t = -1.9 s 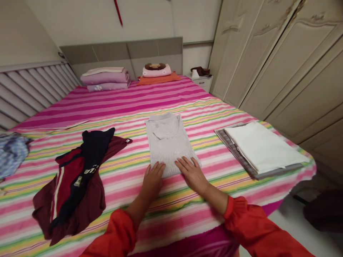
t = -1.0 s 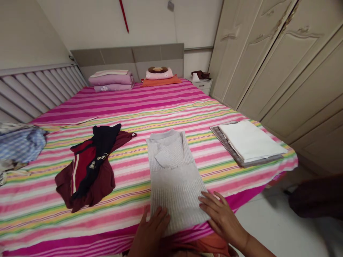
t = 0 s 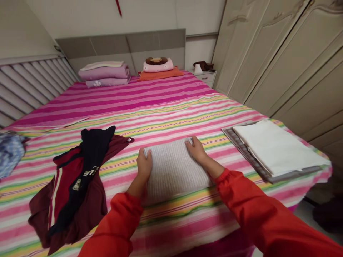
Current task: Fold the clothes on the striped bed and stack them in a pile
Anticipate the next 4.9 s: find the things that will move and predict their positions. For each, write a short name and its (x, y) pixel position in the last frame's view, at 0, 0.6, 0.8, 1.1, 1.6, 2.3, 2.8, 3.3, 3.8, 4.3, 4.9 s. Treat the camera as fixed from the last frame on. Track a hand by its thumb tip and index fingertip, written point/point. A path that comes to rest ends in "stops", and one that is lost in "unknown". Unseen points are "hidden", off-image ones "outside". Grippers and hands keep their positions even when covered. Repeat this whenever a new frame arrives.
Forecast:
light grey ribbed sweater: (175, 169) (174, 170) (174, 170) (174, 170) (174, 170) (176, 166) (183, 154) (160, 176) (166, 175) stops
left hand: (149, 150)/(147, 149) (170, 155)/(169, 147) (166, 153)/(164, 146) (154, 158)/(152, 150) (174, 174)/(172, 164) (180, 191)/(186, 172) (172, 147)/(175, 139) (137, 163)/(136, 157) (160, 160)/(159, 153) (153, 153)/(152, 147) (148, 180)/(152, 171)
right hand: (187, 141)/(187, 139) (172, 154)/(170, 146) (172, 152)/(171, 144) (185, 152)/(185, 144) (176, 171)/(175, 161) (215, 165)/(208, 159) (213, 165)/(209, 160) (213, 166)/(210, 161) (205, 162)/(200, 159) (165, 154)/(165, 147) (153, 160)/(150, 154)

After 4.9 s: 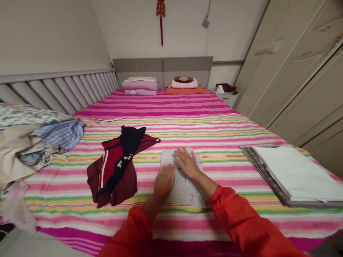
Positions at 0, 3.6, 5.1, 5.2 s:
light grey ribbed sweater: (181, 178) (306, 171) (306, 171) (310, 171)
left hand: (171, 173)/(173, 168) (166, 171)/(164, 167) stops
right hand: (177, 158)/(174, 153) (324, 154)/(326, 150) (264, 163)/(273, 154) (267, 164)/(272, 155)

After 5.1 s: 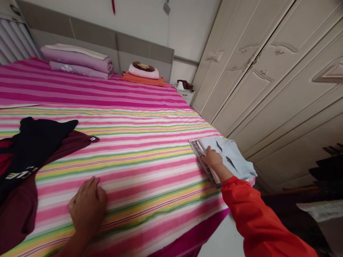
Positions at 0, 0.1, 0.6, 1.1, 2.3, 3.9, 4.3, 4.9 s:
navy T-shirt with red sleeves: (29, 151) (29, 151) (29, 151) (29, 151) (29, 151) outside outside outside
left hand: (99, 186)/(99, 177) (99, 186)/(99, 178) (100, 186)/(100, 177) (99, 186)/(101, 177) (99, 186)/(101, 176) (40, 229)/(46, 215) outside outside
right hand: (203, 156)/(210, 147) (205, 157)/(209, 148) (207, 156)/(210, 145) (209, 158)/(211, 146) (211, 144)/(210, 139) (133, 231)/(134, 218) unknown

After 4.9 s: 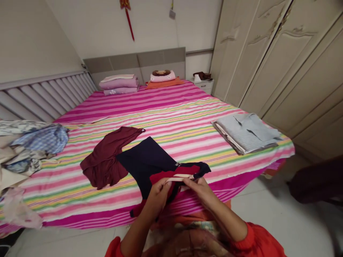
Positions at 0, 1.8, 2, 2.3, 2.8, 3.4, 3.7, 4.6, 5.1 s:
navy T-shirt with red sleeves: (158, 170) hidden (175, 153) (171, 157) (172, 159) (172, 166) (175, 168) (172, 164) (172, 164)

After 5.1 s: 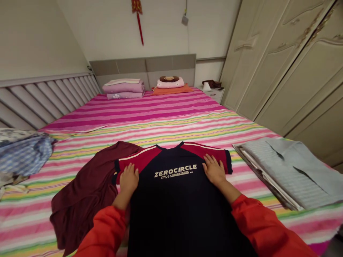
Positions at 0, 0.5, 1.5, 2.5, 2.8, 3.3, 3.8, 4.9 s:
navy T-shirt with red sleeves: (180, 203) (180, 203) (180, 203) (180, 203) (180, 203) (180, 203) (180, 203) (188, 204)
left hand: (140, 168)/(139, 162) (166, 158)/(167, 151) (168, 192)/(167, 182) (144, 223)/(139, 206) (184, 252)/(186, 228) outside/(166, 247) outside (162, 181)/(156, 168)
right hand: (201, 162)/(199, 156) (175, 159)/(174, 151) (188, 187)/(186, 176) (227, 205)/(225, 189) (195, 242)/(188, 220) outside/(204, 232) outside/(250, 241) (165, 180)/(168, 170)

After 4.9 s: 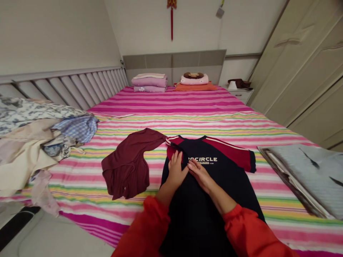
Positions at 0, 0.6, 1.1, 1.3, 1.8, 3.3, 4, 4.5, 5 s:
navy T-shirt with red sleeves: (204, 189) (196, 192) (210, 189) (209, 191) (208, 189) hidden (212, 192) (219, 194) (219, 194)
left hand: (185, 163)/(180, 152) (159, 229)/(154, 222) (190, 256)/(201, 243) outside/(208, 237) (183, 215)/(178, 209) unknown
right hand: (188, 163)/(189, 157) (178, 145)/(177, 146) (194, 134)/(192, 137) (198, 134)/(197, 136) (177, 157)/(175, 151) (175, 150)/(174, 143) (181, 186)/(177, 172) (195, 209)/(196, 206) (197, 209)/(201, 217)

